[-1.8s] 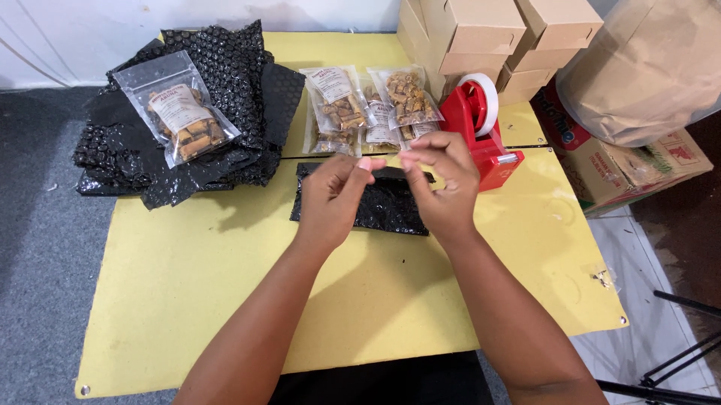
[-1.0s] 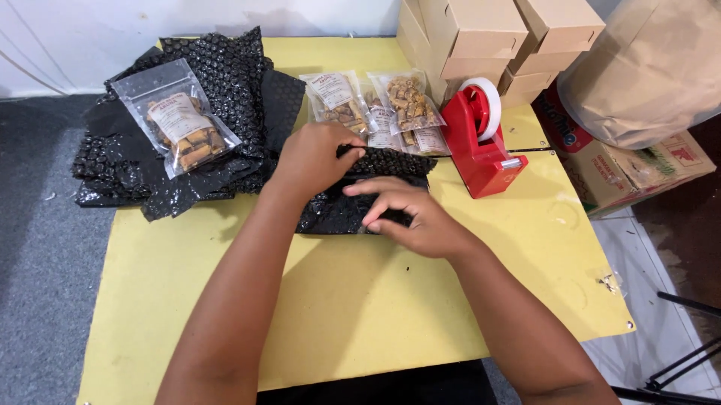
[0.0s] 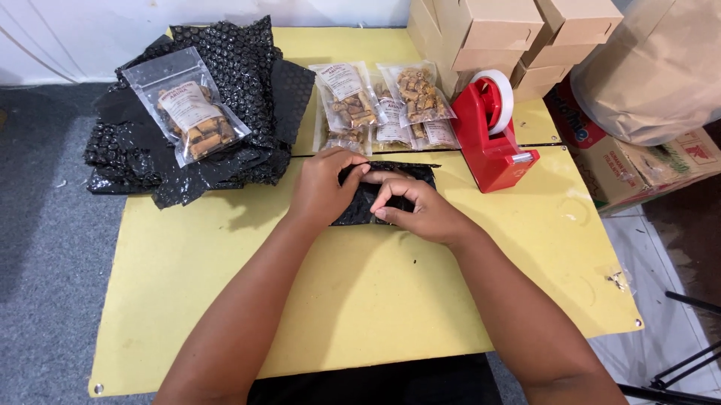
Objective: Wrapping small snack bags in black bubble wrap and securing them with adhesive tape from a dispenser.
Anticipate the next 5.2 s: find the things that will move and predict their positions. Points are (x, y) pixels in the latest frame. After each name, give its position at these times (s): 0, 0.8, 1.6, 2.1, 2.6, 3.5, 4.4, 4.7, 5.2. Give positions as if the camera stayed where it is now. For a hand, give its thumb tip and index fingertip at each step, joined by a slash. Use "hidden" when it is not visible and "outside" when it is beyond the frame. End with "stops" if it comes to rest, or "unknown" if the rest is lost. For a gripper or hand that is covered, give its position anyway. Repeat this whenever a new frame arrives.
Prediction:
strip of clear tape: (373, 217) (395, 183) (354, 152) (350, 173) (349, 181) (342, 182) (340, 183) (338, 183) (351, 196)
left hand: (362, 164)/(365, 161) (392, 182)/(402, 179) (364, 162)/(361, 151) (364, 179)/(362, 179) (372, 206)/(367, 181) (372, 208)/(354, 165) (374, 209)/(348, 164) (373, 208)/(347, 162) (383, 230)/(369, 173)
right hand: (376, 214)/(373, 212) (400, 185)/(402, 180) (370, 226)/(361, 192) (373, 220)/(366, 189) (403, 178)/(394, 169) (407, 168)/(405, 171) (394, 185)/(394, 174) (388, 202)/(386, 184) (391, 203)/(391, 190)

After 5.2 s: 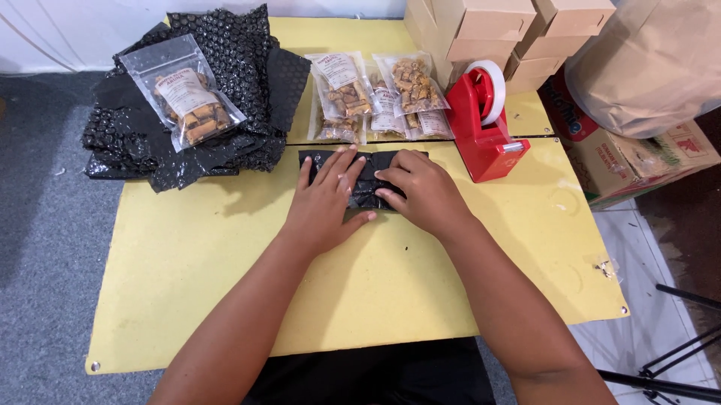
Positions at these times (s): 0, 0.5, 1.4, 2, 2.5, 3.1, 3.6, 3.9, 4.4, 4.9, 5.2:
left hand: (376, 217)/(363, 161) (377, 214)/(366, 162) (379, 209)/(359, 160) (381, 217)/(374, 189) (374, 212)/(367, 176) (377, 215)/(358, 168) (379, 211)/(358, 160) (375, 210)/(351, 161) (374, 212)/(366, 177) stops
right hand: (384, 191)/(384, 177) (401, 153)/(402, 142) (375, 185)/(373, 177) (376, 169)/(379, 171) (377, 184)/(377, 182) (400, 160)/(399, 146) (401, 169)/(405, 146) (380, 185)/(378, 178) (383, 186)/(381, 181) (388, 166)/(384, 159) (387, 167)/(388, 144)

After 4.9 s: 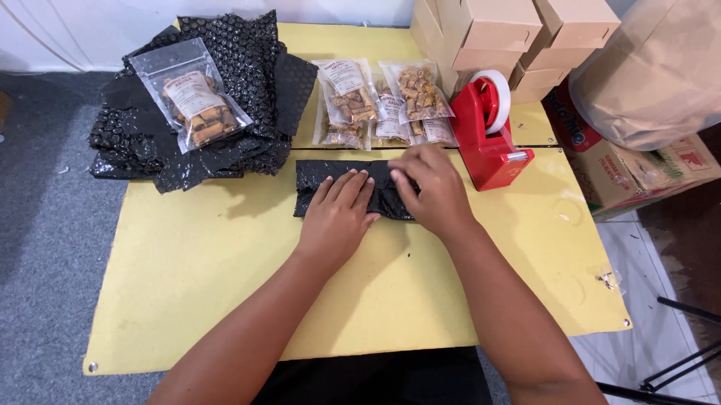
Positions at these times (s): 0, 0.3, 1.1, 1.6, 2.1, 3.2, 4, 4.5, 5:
strip of clear tape: (357, 193) (359, 193) (360, 192) (387, 175) (387, 175) (374, 187) (375, 192) (379, 181) (378, 175)
left hand: (380, 216)/(371, 184) (378, 215)/(369, 179) (377, 217)/(369, 183) (381, 215)/(371, 180) (371, 212)/(361, 167) (358, 211)/(358, 173) (367, 226)/(364, 171) (368, 227)/(357, 166) (363, 215)/(356, 174)
right hand: (393, 172)/(389, 165) (392, 173)/(393, 151) (363, 192)/(361, 181) (404, 166)/(402, 163) (398, 166)/(397, 168) (387, 173)/(386, 172) (381, 181)/(381, 181) (394, 167)/(393, 167) (390, 170)/(392, 172)

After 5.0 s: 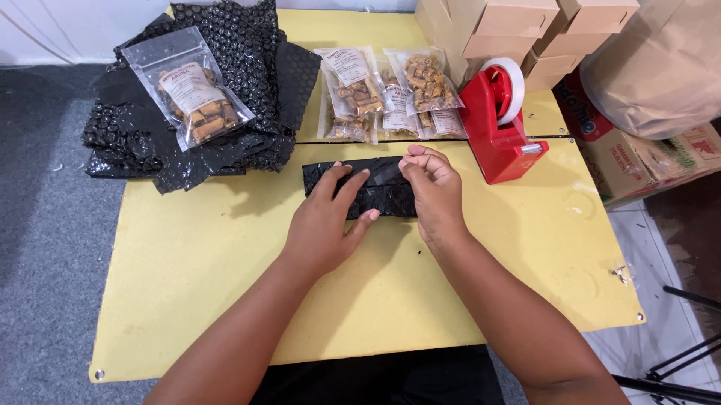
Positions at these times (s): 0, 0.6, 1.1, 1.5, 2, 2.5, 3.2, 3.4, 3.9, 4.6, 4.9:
strip of clear tape: (388, 171) (396, 165) (392, 161) (389, 170) (392, 175) (387, 173) (383, 183) (381, 183) (386, 184) stops
left hand: (373, 213)/(365, 171) (376, 208)/(365, 177) (381, 209)/(367, 178) (378, 212)/(365, 170) (379, 214)/(364, 162) (377, 215)/(371, 186) (375, 218)/(371, 190) (374, 218)/(369, 185) (375, 218)/(376, 182) (375, 219)/(373, 188) (374, 218)/(372, 189)
right hand: (401, 166)/(403, 168) (411, 162)/(399, 142) (409, 149)/(402, 149) (406, 162)/(402, 162) (408, 169)/(403, 165) (405, 164)/(404, 158) (395, 175)/(396, 172) (394, 177)/(395, 173) (394, 179)/(395, 174) (394, 183)/(396, 177) (397, 185)/(398, 180)

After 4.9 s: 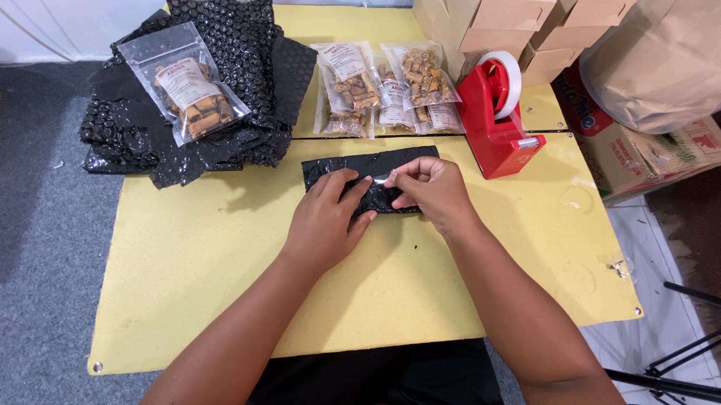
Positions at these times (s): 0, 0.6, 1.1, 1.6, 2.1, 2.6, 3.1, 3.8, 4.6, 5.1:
black bubble wrap parcel: (371, 182) (371, 181) (371, 182) (373, 183) (372, 183) (372, 182) (376, 193) (369, 183) (372, 161) (371, 158)
strip of clear tape: (380, 180) (382, 179) (384, 181) (383, 182) (386, 181) (372, 164) stops
left hand: (369, 212)/(367, 184) (370, 211)/(369, 184) (370, 212)/(369, 186) (371, 212)/(368, 186) (368, 214)/(367, 184) (357, 201)/(343, 157) (332, 187)/(322, 155) (327, 183)/(303, 138) (371, 229)/(372, 207) (364, 231)/(361, 214)
right hand: (392, 179)/(393, 175) (399, 177)/(395, 176) (406, 182)/(401, 182) (400, 183)/(407, 187) (410, 173)/(420, 172) (417, 160)/(415, 150) (408, 172)/(411, 175) (392, 186)/(400, 167) (386, 217)/(383, 206) (392, 223)/(396, 215)

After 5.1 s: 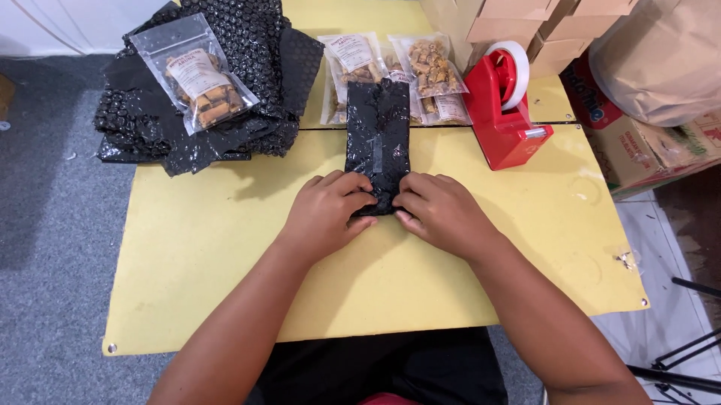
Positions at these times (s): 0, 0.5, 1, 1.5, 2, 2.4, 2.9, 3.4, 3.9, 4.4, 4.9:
left hand: (370, 220)/(368, 203) (371, 204)/(369, 200) (377, 197)/(380, 185) (481, 191)/(486, 151) (497, 185)/(506, 127) (493, 190)/(502, 130) stops
right hand: (398, 212)/(402, 204) (396, 222)/(395, 195) (461, 154)/(453, 152) (495, 153)/(555, 108) (522, 120)/(513, 123) (518, 125)/(516, 117) (528, 126)/(523, 122) (526, 138)/(524, 134) (516, 147)/(514, 148) (514, 150)/(514, 153) (516, 155)/(514, 156)

